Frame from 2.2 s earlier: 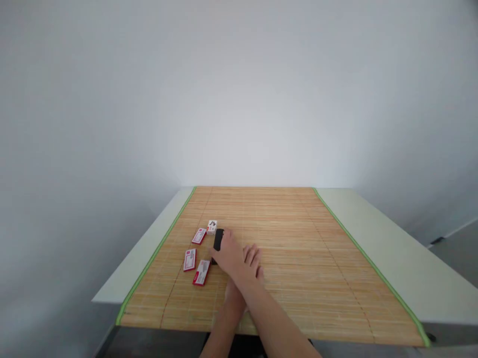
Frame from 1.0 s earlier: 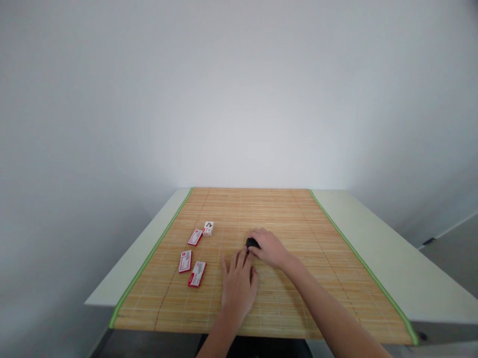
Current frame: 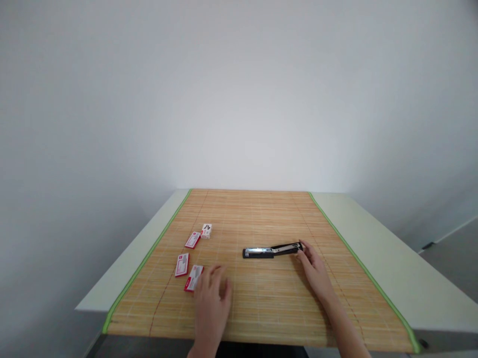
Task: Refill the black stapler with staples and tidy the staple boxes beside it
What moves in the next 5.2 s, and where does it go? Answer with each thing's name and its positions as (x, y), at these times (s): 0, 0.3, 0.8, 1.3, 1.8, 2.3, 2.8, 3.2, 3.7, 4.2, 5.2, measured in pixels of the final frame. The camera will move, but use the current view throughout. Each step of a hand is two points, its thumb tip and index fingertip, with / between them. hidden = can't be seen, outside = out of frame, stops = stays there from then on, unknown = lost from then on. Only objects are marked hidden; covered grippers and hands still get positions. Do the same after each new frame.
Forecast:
red and white staple box: (193, 277) (196, 278) (260, 280) (263, 281) (270, 286) (259, 286) (262, 286) (264, 284) (268, 285) (270, 287) (264, 286)
strip of staples: hidden hidden hidden hidden hidden hidden hidden (265, 281) (272, 283) (275, 286) (264, 282)
left hand: (225, 279)/(226, 266) (195, 290)/(189, 281) (255, 291)/(256, 275) (260, 296)/(259, 273) (253, 295)/(247, 282) (254, 296)/(249, 282) (254, 297)/(248, 282) (254, 296)/(249, 281) (254, 296)/(250, 281) (252, 299)/(250, 282) (245, 263)/(243, 252)
right hand: (301, 252)/(301, 241) (305, 252)/(307, 241) (287, 275)/(285, 275) (276, 292)/(275, 274) (287, 293)/(281, 278) (263, 283)/(259, 287) (270, 283)/(269, 287) (264, 281)/(264, 279) (278, 285)/(278, 287) (286, 296)/(280, 271) (263, 288)/(261, 286)

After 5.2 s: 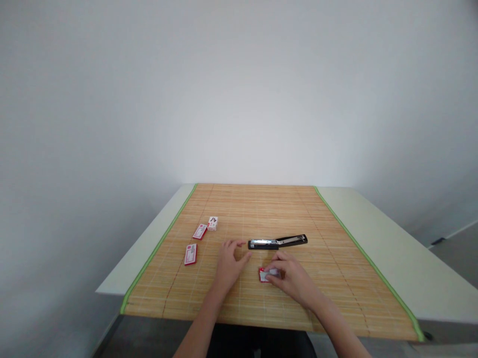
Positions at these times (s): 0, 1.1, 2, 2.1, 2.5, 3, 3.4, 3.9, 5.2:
black stapler: (277, 243) (279, 252) (280, 253) (281, 253) (280, 254) (273, 251) (267, 252) (285, 259) (274, 262)
strip of staples: (269, 271) (264, 251) (262, 251) (262, 252) hidden hidden hidden hidden hidden
left hand: (251, 254)/(248, 244) (261, 260)/(259, 251) (260, 262)/(259, 251) (260, 261)/(259, 251) (260, 261)/(258, 250) (261, 262)/(259, 250) (261, 260)/(259, 250) (264, 261)/(266, 246) (269, 288)/(268, 264)
right hand: (269, 277)/(266, 275) (262, 252)/(262, 252) (271, 255)/(271, 255) (272, 258)/(270, 256) (292, 254)/(289, 236) (277, 248)/(279, 244) (269, 256)/(262, 247) (286, 264)/(287, 253) (274, 264)/(272, 261)

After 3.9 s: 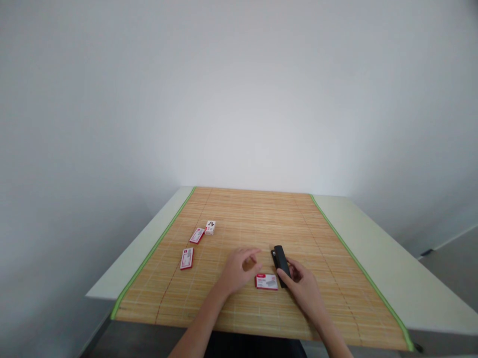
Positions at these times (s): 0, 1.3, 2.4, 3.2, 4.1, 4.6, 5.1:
black stapler: (282, 265) (271, 268) stops
red and white staple box: (187, 259) (187, 259) (223, 262) (272, 284) stops
red and white staple box: (197, 236) (197, 236) (197, 236) (197, 236) (198, 270) (259, 274) (266, 277)
left hand: (261, 266)/(263, 252) (265, 294)/(264, 269) (224, 269)/(222, 248) (245, 262)/(242, 241) (192, 282)/(207, 257) (261, 290)/(266, 262) (252, 263)/(249, 238)
right hand: (282, 270)/(283, 259) (271, 270)/(268, 267) (283, 267)/(277, 260) (280, 267)/(275, 263) stops

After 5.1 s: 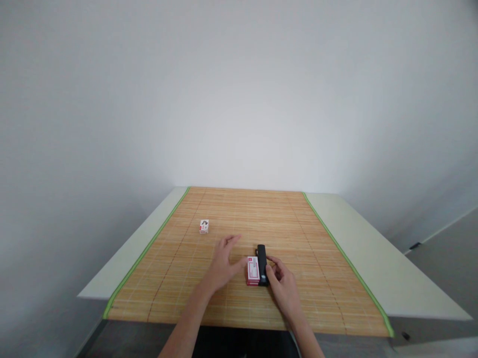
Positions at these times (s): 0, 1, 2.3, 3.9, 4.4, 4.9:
black stapler: (262, 265) (262, 263) (262, 263) (266, 264) (316, 255) (316, 255)
red and white staple box: (253, 268) (253, 268) (252, 271) (258, 271) (310, 261) (310, 261)
small white staple box: (204, 226) (252, 261) (252, 251) (254, 251) (301, 244) (301, 244)
left hand: (243, 259)/(240, 235) (252, 276)/(256, 253) (246, 254)/(250, 247) (259, 268)/(261, 253) (313, 265)/(311, 248) (300, 268)/(292, 248)
right hand: (269, 264)/(266, 257) (268, 265)/(266, 256) (265, 273)/(268, 256) (263, 285)/(267, 259) (315, 274)/(312, 254) (318, 272)/(322, 248)

